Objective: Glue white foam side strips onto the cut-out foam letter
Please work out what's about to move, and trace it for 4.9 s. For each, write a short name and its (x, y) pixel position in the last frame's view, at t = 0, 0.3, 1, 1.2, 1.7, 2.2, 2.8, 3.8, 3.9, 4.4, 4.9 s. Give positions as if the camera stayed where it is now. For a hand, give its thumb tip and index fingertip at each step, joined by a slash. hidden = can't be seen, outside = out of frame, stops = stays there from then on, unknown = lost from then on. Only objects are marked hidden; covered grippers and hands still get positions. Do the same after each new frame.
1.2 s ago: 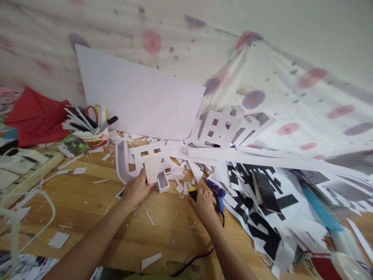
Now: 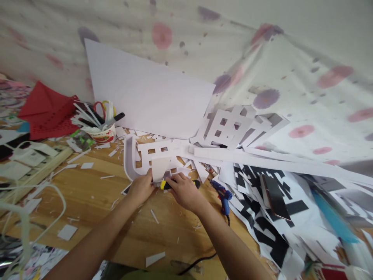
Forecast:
yellow and black utility knife: (177, 184) (176, 184) (177, 185) (177, 185) (179, 185) (181, 184) (185, 185) (208, 190) (210, 191) (210, 192) (205, 195)
white foam strip: (161, 169) (160, 169) (160, 168) (161, 168) (160, 168) (161, 167) (161, 167) (187, 178) (191, 183) (193, 185) (191, 187)
white foam letter with side walls: (132, 166) (132, 166) (132, 166) (132, 166) (132, 166) (132, 166) (132, 166) (132, 166) (132, 166) (134, 172) (123, 169)
left hand: (155, 183)/(153, 174) (155, 183)/(153, 174) (156, 182)/(153, 175) (157, 182)/(153, 175) (157, 182)/(152, 175) (157, 182)/(153, 174) (157, 182)/(153, 174) (177, 182)/(181, 182) (181, 186)/(185, 185) (160, 187)/(165, 177) (180, 212)/(181, 201)
right hand: (169, 190)/(164, 180) (169, 190)/(165, 180) (168, 190)/(165, 180) (169, 189)/(166, 180) (171, 188)/(167, 180) (173, 187)/(169, 180) (177, 187)/(174, 180) (194, 186)/(196, 186) (196, 186)/(199, 187) (199, 184)/(202, 186) (194, 189)/(197, 188)

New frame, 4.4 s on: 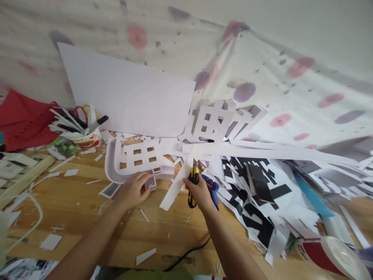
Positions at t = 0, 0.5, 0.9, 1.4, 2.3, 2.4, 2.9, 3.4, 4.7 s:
yellow and black utility knife: (193, 184) (191, 188) (183, 196) (176, 202) (174, 199) (174, 199) (177, 202) (180, 205) (185, 204)
white foam strip: (180, 180) (179, 182) (178, 181) (175, 181) (175, 181) (176, 181) (176, 181) (176, 181) (182, 163)
white foam letter with side walls: (119, 173) (109, 172) stops
left hand: (148, 185)/(152, 176) (169, 207)/(170, 197) (166, 203)/(165, 198) (166, 202)/(165, 199) (165, 202)/(166, 200) (165, 201)/(165, 201) (166, 201)/(165, 200) (166, 202)/(165, 200) (167, 198)/(169, 188)
right hand: (184, 179)/(189, 180) (182, 184)/(185, 183) (180, 198)/(181, 197) (175, 204)/(176, 199) (179, 204)/(176, 201) (180, 205)/(176, 201) unknown

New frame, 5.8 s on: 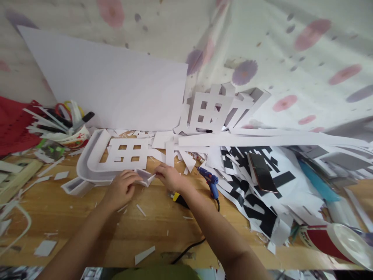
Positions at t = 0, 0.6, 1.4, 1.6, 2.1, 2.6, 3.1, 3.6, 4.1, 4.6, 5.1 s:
yellow and black utility knife: (181, 201) (181, 201) (181, 201) (182, 199) (178, 194) (176, 190) (182, 180) (181, 184) (176, 184) (171, 203) (172, 200)
small white foam piece: (150, 179) (140, 189) (143, 180) (151, 181) (160, 185) (158, 186) (158, 190) (164, 193) (159, 192) (158, 188) (158, 187)
left hand: (130, 185)/(142, 181) (133, 188)/(140, 184) (143, 181)/(141, 180) (151, 178)/(150, 181) (161, 178)/(160, 184) (159, 178)/(157, 188) (158, 180)/(158, 193) (162, 183)/(167, 189) (164, 179)/(164, 193) (159, 175)/(157, 196) (159, 175)/(157, 193)
right hand: (156, 175)/(152, 176) (147, 184)/(140, 186) (158, 183)/(155, 174) (178, 206)/(179, 192) (176, 201)/(174, 189) (173, 196)/(171, 185) (179, 185)/(179, 177) (170, 186)/(174, 177) (167, 189)/(170, 184) (172, 207)/(169, 202) (173, 203)/(171, 199)

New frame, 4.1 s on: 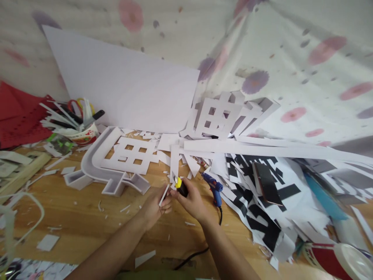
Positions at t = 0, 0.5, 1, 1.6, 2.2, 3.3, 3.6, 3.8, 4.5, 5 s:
yellow and black utility knife: (182, 189) (176, 209) (177, 205) (178, 202) (178, 200) (184, 189) (183, 188) (184, 188) (185, 189) (178, 197)
small white foam piece: (164, 195) (163, 192) (163, 190) (164, 190) (164, 191) (159, 206) (163, 192) (165, 190) (160, 185) (164, 185)
left hand: (170, 183)/(168, 197) (165, 179)/(162, 199) (166, 178)/(162, 196) (167, 180)/(164, 196) (166, 182)/(165, 198) (162, 188)/(160, 205) (165, 186)/(164, 189) (168, 192)/(166, 186) (163, 188)/(162, 185) (162, 187)/(162, 185)
right hand: (172, 193)/(174, 188) (176, 212)/(172, 206) (177, 208)/(175, 204) (177, 203)/(175, 200) (176, 201)/(176, 199) (179, 192)/(178, 190) (180, 191)/(182, 186) (183, 191)/(185, 186) (183, 191)/(184, 184) (175, 198)/(174, 192)

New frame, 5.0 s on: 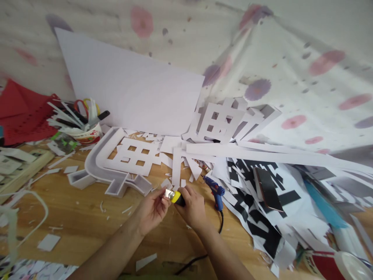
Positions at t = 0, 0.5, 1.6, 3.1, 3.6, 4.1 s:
yellow and black utility knife: (181, 200) (180, 201) (183, 200) (191, 193) (204, 198) (204, 198)
small white foam piece: (167, 187) (166, 192) (167, 193) (161, 190) (156, 193) (153, 190)
left hand: (165, 190)/(166, 187) (166, 189)/(165, 189) (167, 191)/(167, 189) (162, 194)/(154, 202) (155, 197)/(146, 205) (152, 195)/(146, 202)
right hand: (177, 201)/(176, 194) (177, 202)/(176, 195) (181, 200)/(179, 196) (175, 188)/(177, 181) (160, 186)/(161, 189) (160, 189)/(155, 185)

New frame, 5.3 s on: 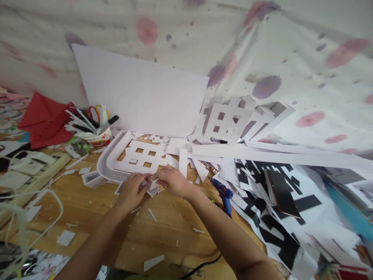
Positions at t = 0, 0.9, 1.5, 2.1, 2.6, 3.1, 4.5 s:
small white foam piece: (153, 184) (151, 192) (152, 192) (151, 193) (151, 193) (155, 190) (170, 179)
blue hot glue gun: (224, 193) (224, 193) (224, 193) (224, 193) (224, 193) (224, 193) (218, 186)
left hand: (147, 183)/(152, 176) (145, 184)/(151, 176) (145, 184)/(151, 175) (144, 184)/(152, 176) (146, 184)/(152, 176) (155, 191)/(151, 189) (168, 177)/(166, 181)
right hand: (157, 181)/(153, 181) (152, 188)/(149, 191) (153, 188)/(148, 191) (153, 189)/(150, 192) (154, 189)/(150, 192) (181, 193)/(174, 191) (215, 193)/(209, 196)

